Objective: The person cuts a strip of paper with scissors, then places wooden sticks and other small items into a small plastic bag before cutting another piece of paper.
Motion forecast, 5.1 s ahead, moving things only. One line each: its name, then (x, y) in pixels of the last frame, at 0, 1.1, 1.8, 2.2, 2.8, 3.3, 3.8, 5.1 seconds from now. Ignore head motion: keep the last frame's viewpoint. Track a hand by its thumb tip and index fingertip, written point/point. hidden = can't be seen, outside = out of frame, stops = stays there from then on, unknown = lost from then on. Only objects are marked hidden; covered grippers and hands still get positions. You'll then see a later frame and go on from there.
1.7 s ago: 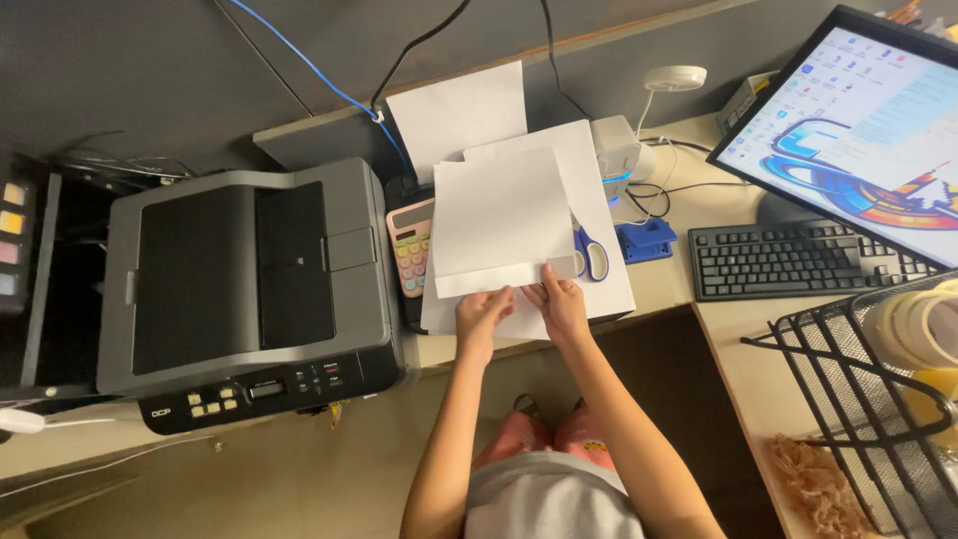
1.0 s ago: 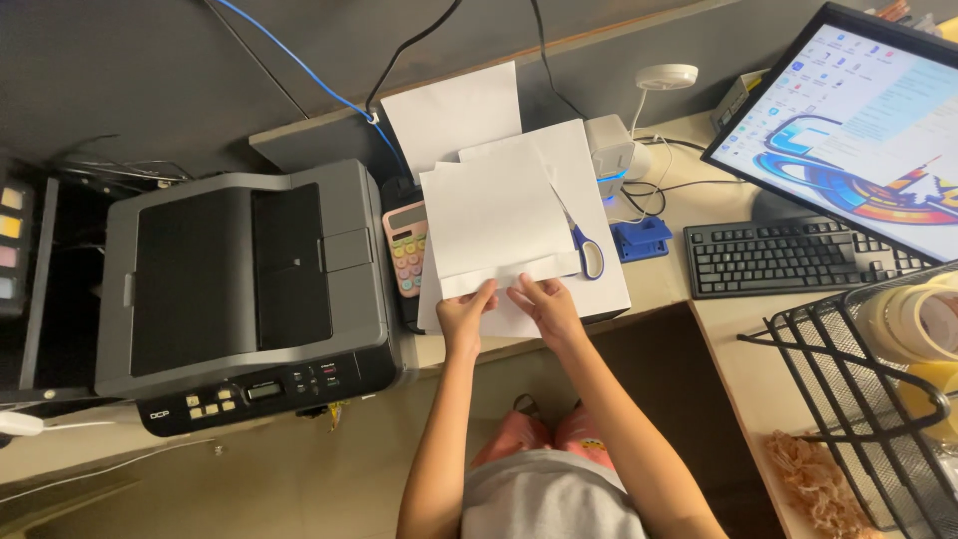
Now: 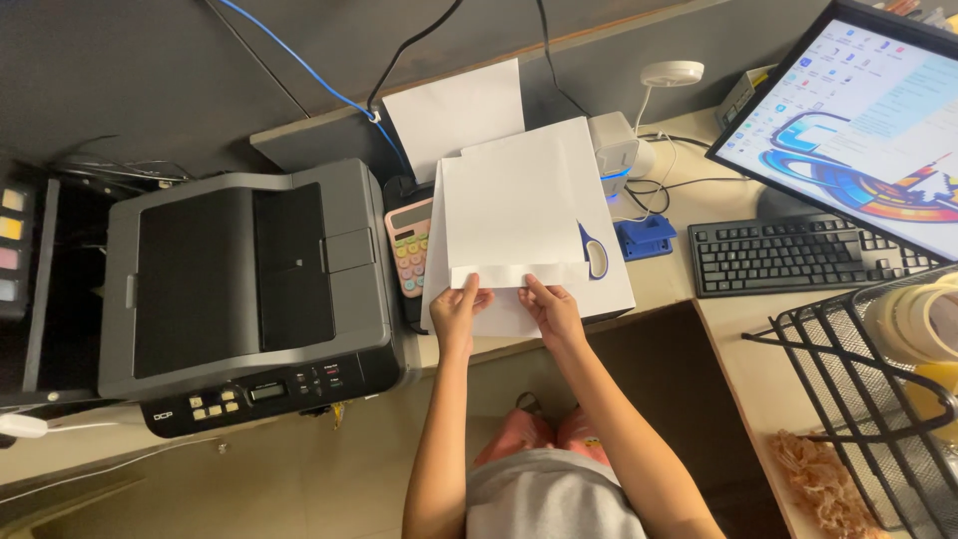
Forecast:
white paper sheet: (513, 214) (505, 212) (513, 212) (501, 216) (507, 206) (486, 209) (470, 208) (564, 226)
blue-handled scissors: (591, 249) (591, 249) (591, 249) (591, 249) (591, 249) (591, 249) (577, 233) (542, 356)
left hand: (473, 277)/(481, 288) (459, 283)/(480, 286) (460, 281)/(457, 269) (514, 282)/(521, 284) (456, 273)/(457, 278) (487, 284)/(452, 251) (514, 268)/(492, 273) (476, 252)/(471, 230)
right hand: (533, 277)/(533, 285) (550, 263)/(540, 273) (563, 258)/(567, 263) (542, 270)/(545, 271) (565, 259)/(561, 274) (565, 243)/(556, 260) (570, 264)/(589, 251) (546, 376)/(550, 395)

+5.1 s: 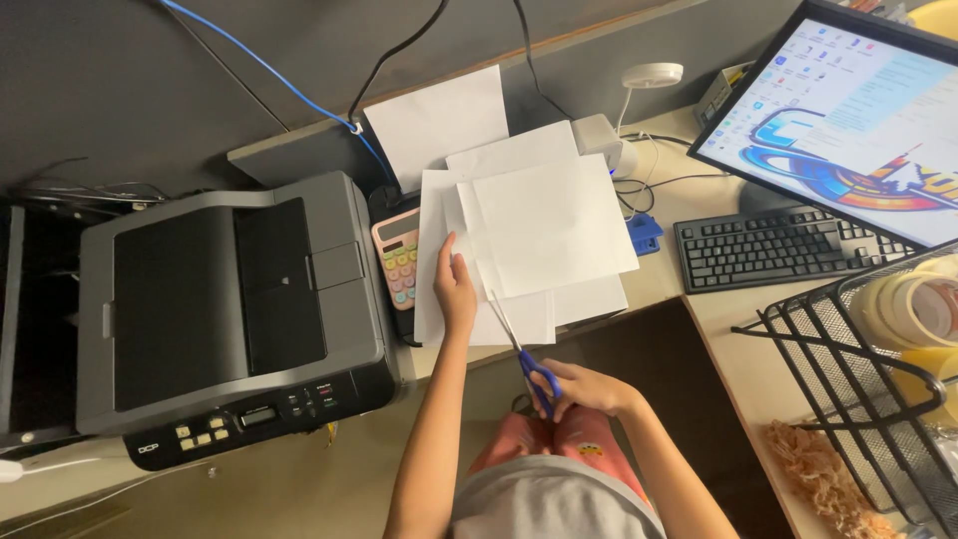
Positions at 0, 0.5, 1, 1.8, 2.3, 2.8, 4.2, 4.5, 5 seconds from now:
white paper sheet: (545, 226) (543, 231) (542, 231) (557, 241) (555, 241) (554, 244) (558, 253) stops
blue-handled scissors: (525, 359) (512, 337) (510, 340) (514, 332) (515, 334) (513, 334) (507, 320) (506, 317) (503, 302)
left hand: (459, 256)/(453, 235) (475, 264)/(460, 238) (475, 265)/(459, 240) (487, 270)/(473, 243) (483, 262)/(471, 243) (486, 269)/(473, 245) stops
right hand: (534, 377)/(540, 396) (524, 348)/(516, 366) (522, 352)/(515, 367) (516, 345)/(522, 363) (519, 349)/(524, 366) (517, 344)/(521, 362) (510, 329)/(514, 350) (508, 323)/(509, 342) (506, 311)/(506, 331)

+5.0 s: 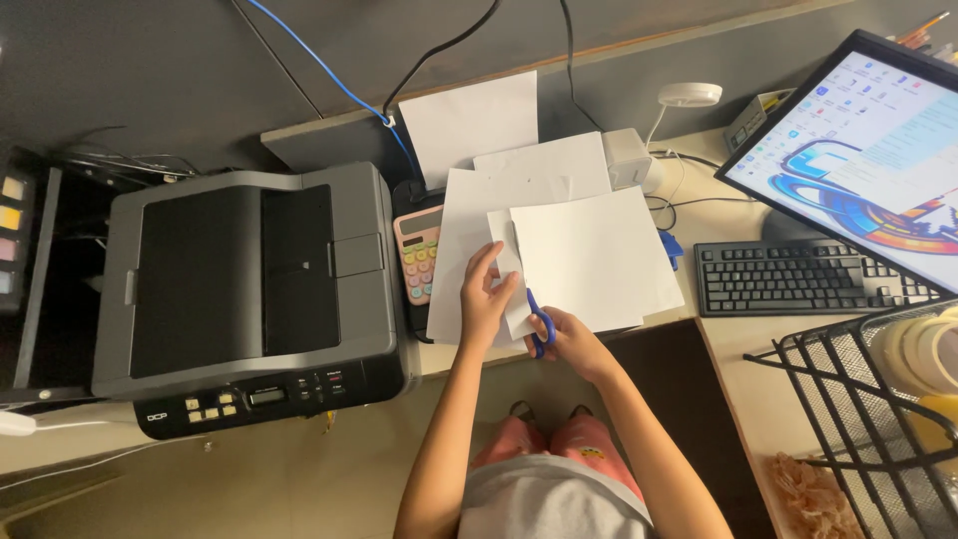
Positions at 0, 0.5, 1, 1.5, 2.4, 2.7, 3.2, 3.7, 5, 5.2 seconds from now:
white paper sheet: (596, 260) (598, 261) (594, 264) (543, 187) stops
blue-handled scissors: (534, 307) (532, 294) (528, 281) (537, 262) (456, 179) stops
white paper strip: (509, 271) (509, 260) (505, 254) (489, 225) (704, 397) outside outside outside outside outside
left hand: (518, 276)/(502, 243) (519, 273)/(504, 239) (513, 268)/(498, 233) (501, 249)/(488, 217) (696, 404)/(693, 354) (830, 535)/(847, 525) outside outside outside outside
right hand: (531, 316)/(527, 335) (529, 300)/(525, 319) (525, 285)/(526, 303) (546, 277)/(551, 272) (687, 448)/(698, 453) outside outside outside outside outside

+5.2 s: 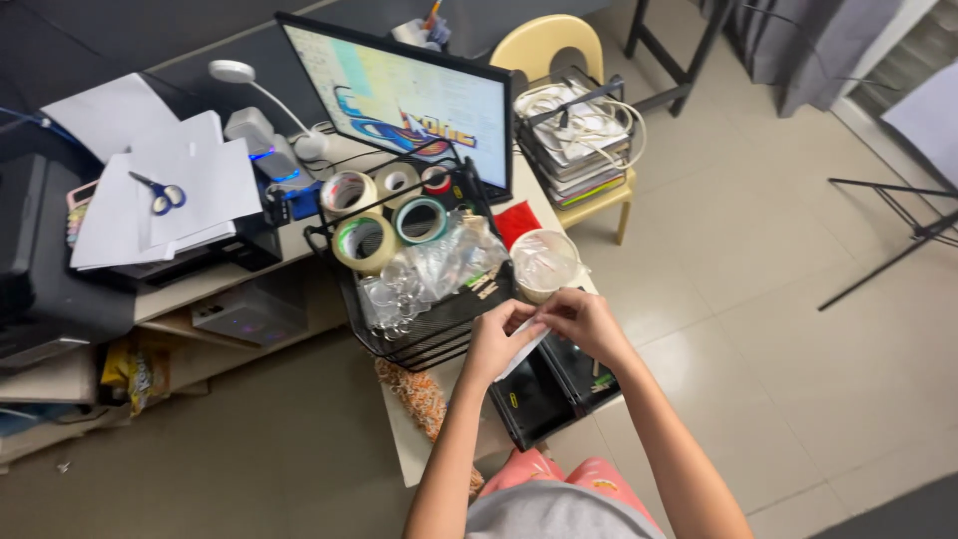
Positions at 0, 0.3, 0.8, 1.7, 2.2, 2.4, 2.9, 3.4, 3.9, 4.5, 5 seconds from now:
white paper strip: (522, 350) (503, 326) (486, 281) (463, 231) (473, 214) (475, 213) (485, 209) (487, 226) (490, 230) (515, 226) (519, 233)
small clear plastic bag: (452, 258) (452, 258) (452, 258) (463, 196) (481, 204) (484, 178) (476, 132) stops
left hand: (543, 324)/(539, 316) (511, 291)/(512, 294) (487, 262)/(486, 260) (468, 232)/(458, 219) (479, 216)/(457, 200) (476, 215)/(452, 195) (488, 218)/(484, 214) (489, 228)/(493, 234) (481, 224)/(487, 228) (495, 215)/(496, 214) (497, 222)/(496, 221)
right hand: (543, 321)/(542, 317) (520, 301)/(523, 302) (493, 258)/(496, 262) (468, 208)/(459, 185) (483, 192)/(474, 188) (493, 184)/(485, 171) (487, 197)/(483, 194) (487, 203)/(487, 201) (492, 222)/(483, 207) (498, 206)/(492, 202) (508, 213)/(493, 200)

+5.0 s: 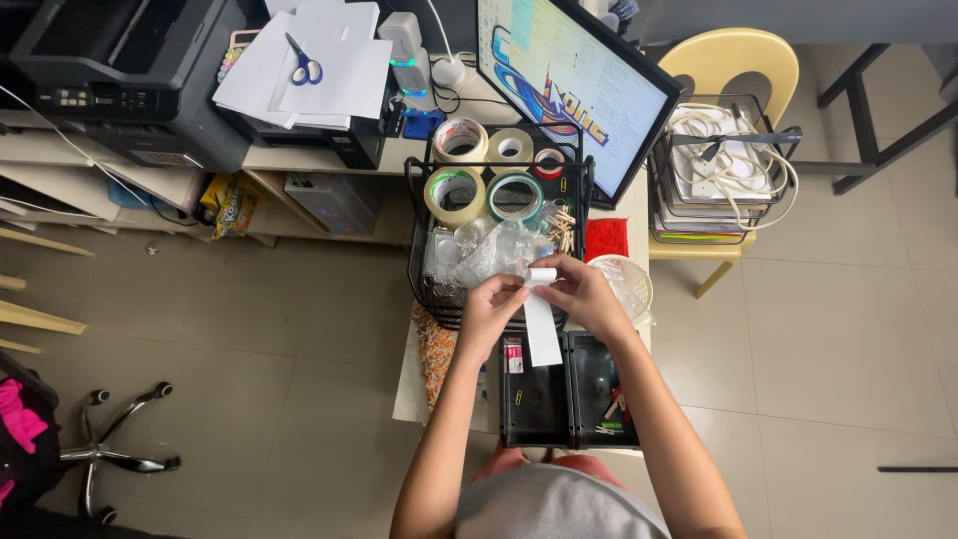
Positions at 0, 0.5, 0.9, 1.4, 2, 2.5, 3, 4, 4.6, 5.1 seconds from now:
white paper strip: (540, 314) (531, 309) (523, 287) (538, 289) (541, 291) (541, 292) (533, 325) (533, 320) (521, 288) (521, 285)
left hand: (526, 290)/(528, 286) (520, 284)/(518, 274) (508, 276)/(506, 273) (521, 286)/(523, 279) (524, 288)/(530, 276) (522, 291)/(525, 279) (526, 306)/(529, 300) (530, 317)/(531, 316) (520, 291)/(530, 277) (521, 276)/(522, 259)
right hand: (539, 291)/(535, 267) (543, 303)/(538, 276) (537, 318)/(536, 313) (548, 292)/(553, 296) (551, 291)/(554, 278) (551, 292)/(555, 279) (532, 323)/(529, 306) (547, 300)/(552, 311) (553, 240)/(554, 232) (551, 255)/(551, 241)

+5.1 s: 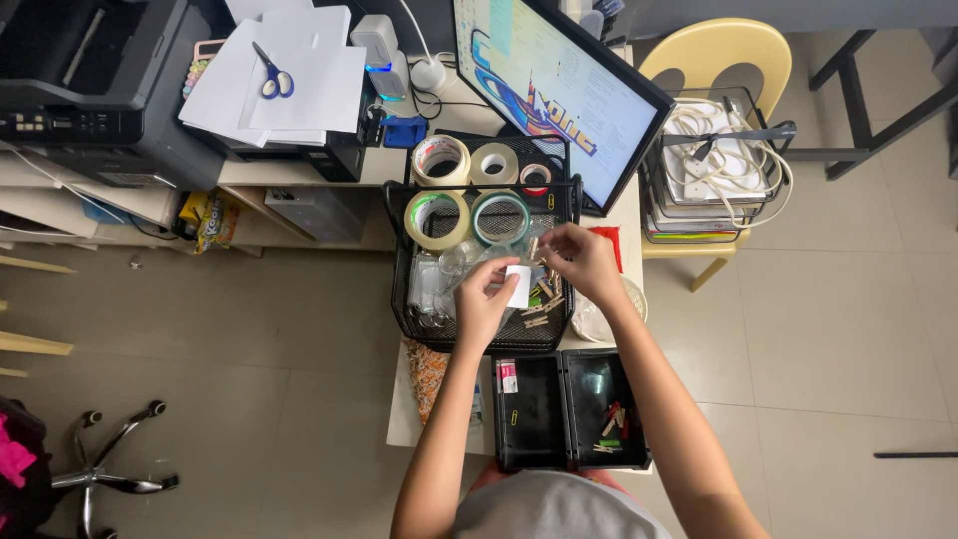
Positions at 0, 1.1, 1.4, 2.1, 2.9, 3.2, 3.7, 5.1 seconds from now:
white paper strip: (518, 286) (524, 287) (538, 290) (501, 282) (488, 269) (498, 271) (508, 276) (503, 279)
small wooden clothespin: (534, 250) (523, 268) (544, 272) (515, 272) (500, 249) (509, 252) (520, 255) (514, 260)
left hand: (517, 277)/(517, 259) (521, 281)/(517, 263) (538, 282)/(537, 266) (502, 275)/(498, 257) (489, 267)/(483, 246) (498, 270)/(494, 248) (510, 272)/(505, 251) (502, 266)/(500, 255)
right hand: (548, 252)/(547, 238) (551, 259)/(553, 254) (550, 248)/(540, 235) (545, 248)/(538, 237) (534, 262)/(527, 257) (533, 258)/(547, 251) (533, 257)/(553, 249) (528, 266)/(534, 256)

